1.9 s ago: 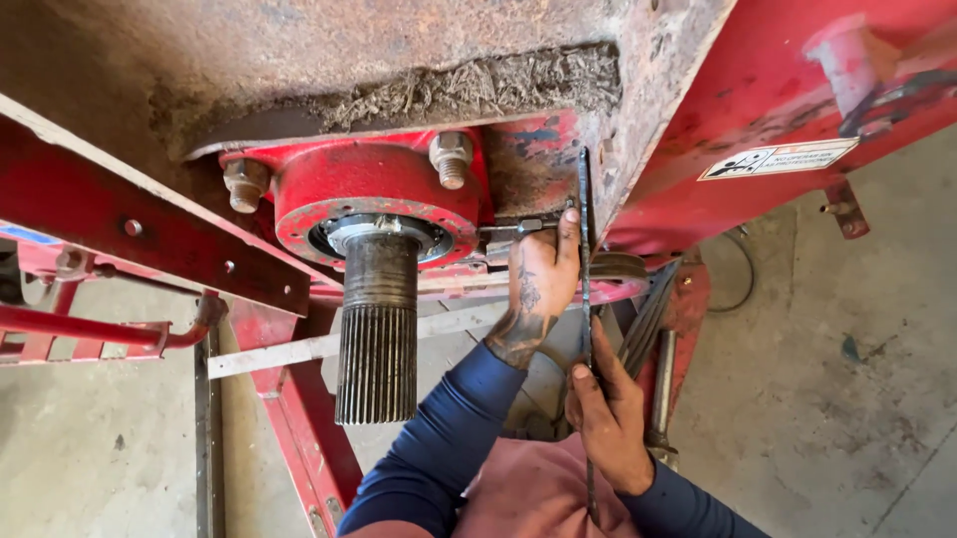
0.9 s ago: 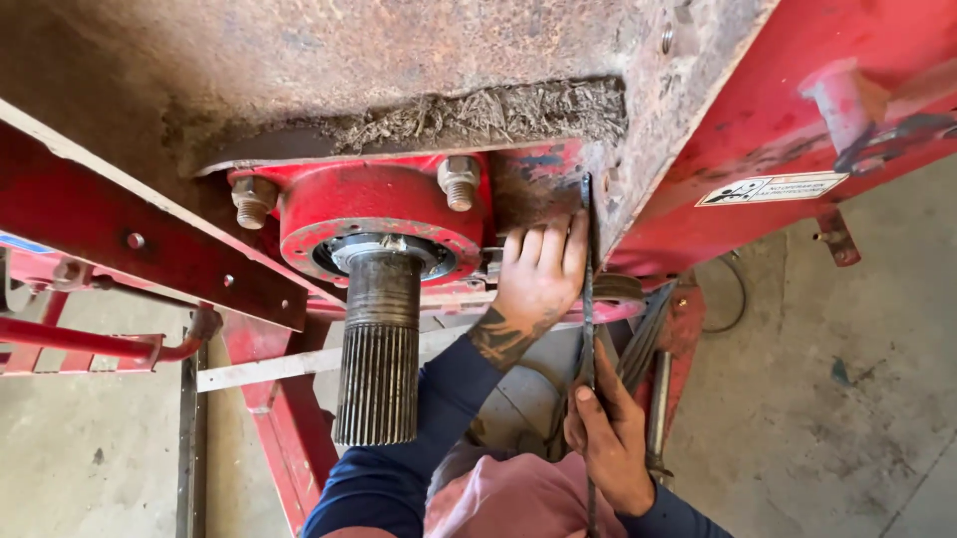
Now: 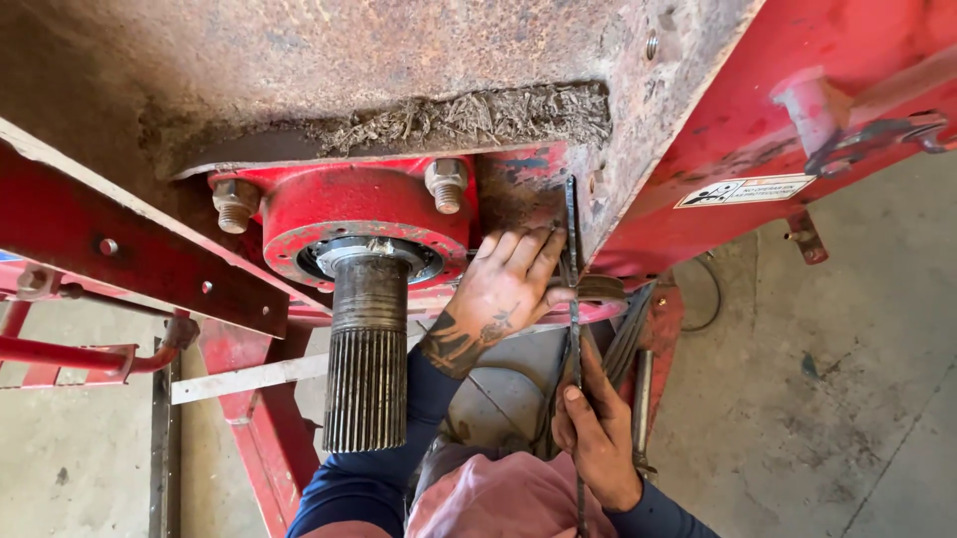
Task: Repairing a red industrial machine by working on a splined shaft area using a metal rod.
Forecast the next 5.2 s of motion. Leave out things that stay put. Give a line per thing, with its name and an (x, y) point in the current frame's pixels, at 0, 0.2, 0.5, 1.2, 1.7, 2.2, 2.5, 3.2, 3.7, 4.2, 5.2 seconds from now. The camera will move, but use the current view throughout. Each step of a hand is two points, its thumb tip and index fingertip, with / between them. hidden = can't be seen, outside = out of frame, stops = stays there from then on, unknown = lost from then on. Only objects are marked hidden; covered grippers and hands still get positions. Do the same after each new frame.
T-handle tap wrench: (477, 251) (475, 251) (477, 250) hidden hidden hidden hidden (526, 253) (527, 247) (533, 253) (499, 256)
left hand: (566, 290)/(559, 230) (574, 289)/(555, 231) (586, 265)/(556, 236) (563, 231)/(544, 238) (548, 238)/(569, 194) (547, 236)/(554, 196) (553, 243)/(555, 226) (563, 258)/(549, 273) (565, 253)/(559, 271) (573, 246)/(562, 272) (573, 258)/(569, 210)

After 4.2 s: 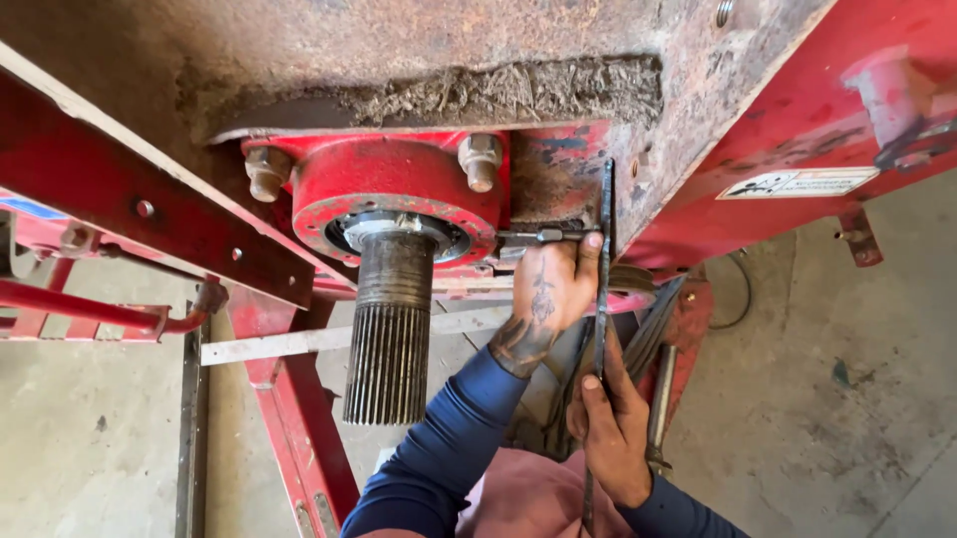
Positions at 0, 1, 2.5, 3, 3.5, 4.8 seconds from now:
long metal rod: (600, 341) (600, 350) (547, 366) (21, 386) (168, 208) (238, 158)
T-handle tap wrench: (553, 235) (517, 234) (556, 218) (547, 226) (500, 216) (453, 196)
left hand: (596, 231)/(583, 258) (595, 243)/(596, 191) (574, 406)/(574, 402) (108, 421)/(151, 398) (221, 201)/(200, 186) (269, 157)/(247, 168)
right hand: (587, 376)/(604, 322) (589, 383)/(607, 330) (624, 384)/(602, 358) (589, 232)/(554, 239) (551, 218)/(543, 243) (526, 199)/(521, 244)

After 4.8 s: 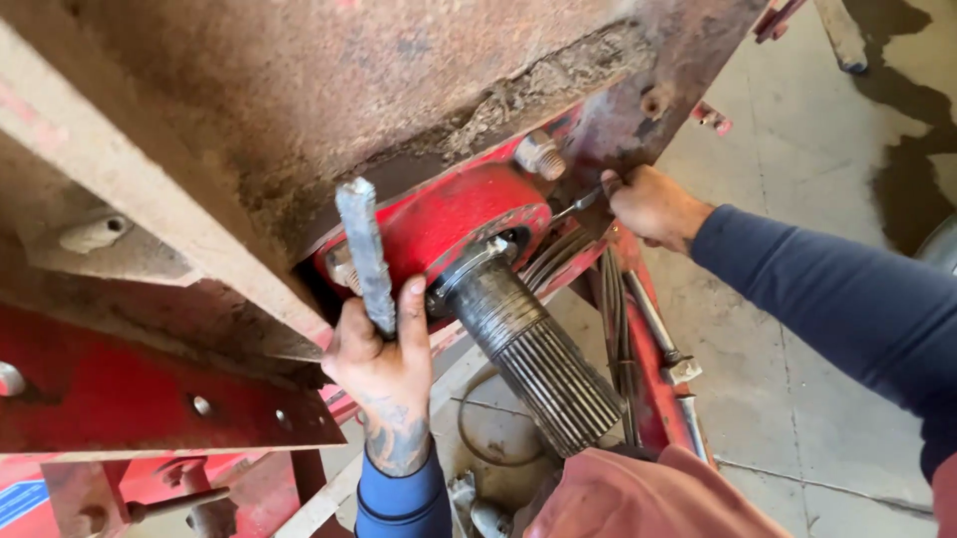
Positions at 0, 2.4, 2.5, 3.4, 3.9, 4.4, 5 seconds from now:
long metal rod: (381, 306) hidden hidden (452, 357) (416, 369) (420, 347) (395, 314)
T-handle tap wrench: (589, 197) (754, 86) (758, 86) (736, 88) (742, 90) (713, 114) (635, 161)
right hand: (603, 174)/(620, 213) (714, 146)/(689, 148) (719, 142)/(693, 144) (695, 121)/(664, 131) (697, 119)/(668, 156) (670, 118)/(657, 158) (634, 129)/(623, 166)

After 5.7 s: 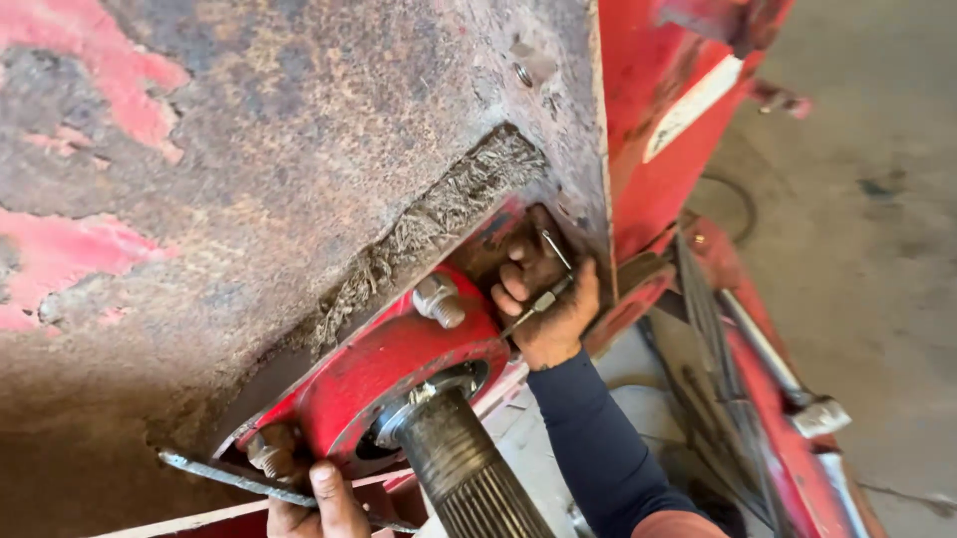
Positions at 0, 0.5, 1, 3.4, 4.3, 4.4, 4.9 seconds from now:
long metal rod: (287, 496) (286, 521) outside outside (287, 458) (289, 462) outside
T-handle tap wrench: (546, 299) (572, 291) (567, 287) (565, 296) (552, 305) (550, 294) (552, 304)
right hand: (597, 259)/(537, 213) (595, 260)/(576, 238) (584, 242)/(576, 255) (614, 260)/(587, 295) (581, 244)/(570, 292) (587, 241)/(566, 285) (577, 256)/(569, 284)

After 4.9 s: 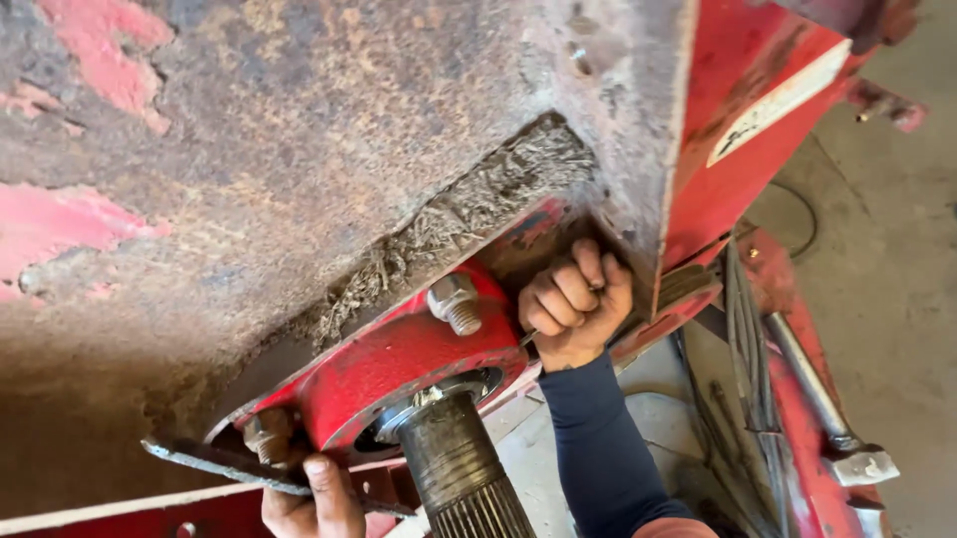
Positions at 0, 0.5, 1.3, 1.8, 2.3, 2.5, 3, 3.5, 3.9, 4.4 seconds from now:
long metal rod: (278, 481) (270, 457) (276, 447) (283, 429) (290, 430) (291, 430) (272, 478) (259, 471) (240, 526) (248, 479)
T-handle tap wrench: (577, 303) (560, 308) (566, 306) (574, 299) (588, 311) (584, 304) (615, 332) (675, 424) (735, 451) hidden
left hand: (317, 457)/(277, 420) (316, 439)/(288, 409) (315, 429)/(295, 404) (315, 423)/(287, 386) (324, 413)/(294, 377) (322, 411)/(296, 378) (313, 453)/(298, 431) (301, 449)/(321, 463) (287, 501)/(318, 505) (293, 452)/(308, 463)
right hand: (615, 259)/(599, 286) (586, 261)/(584, 291) (617, 261)/(589, 281) (597, 254)/(597, 287) (603, 327)/(570, 296) (642, 329)/(583, 272) (691, 309)/(626, 259) (618, 396)/(603, 390) (677, 443)/(666, 445) outside

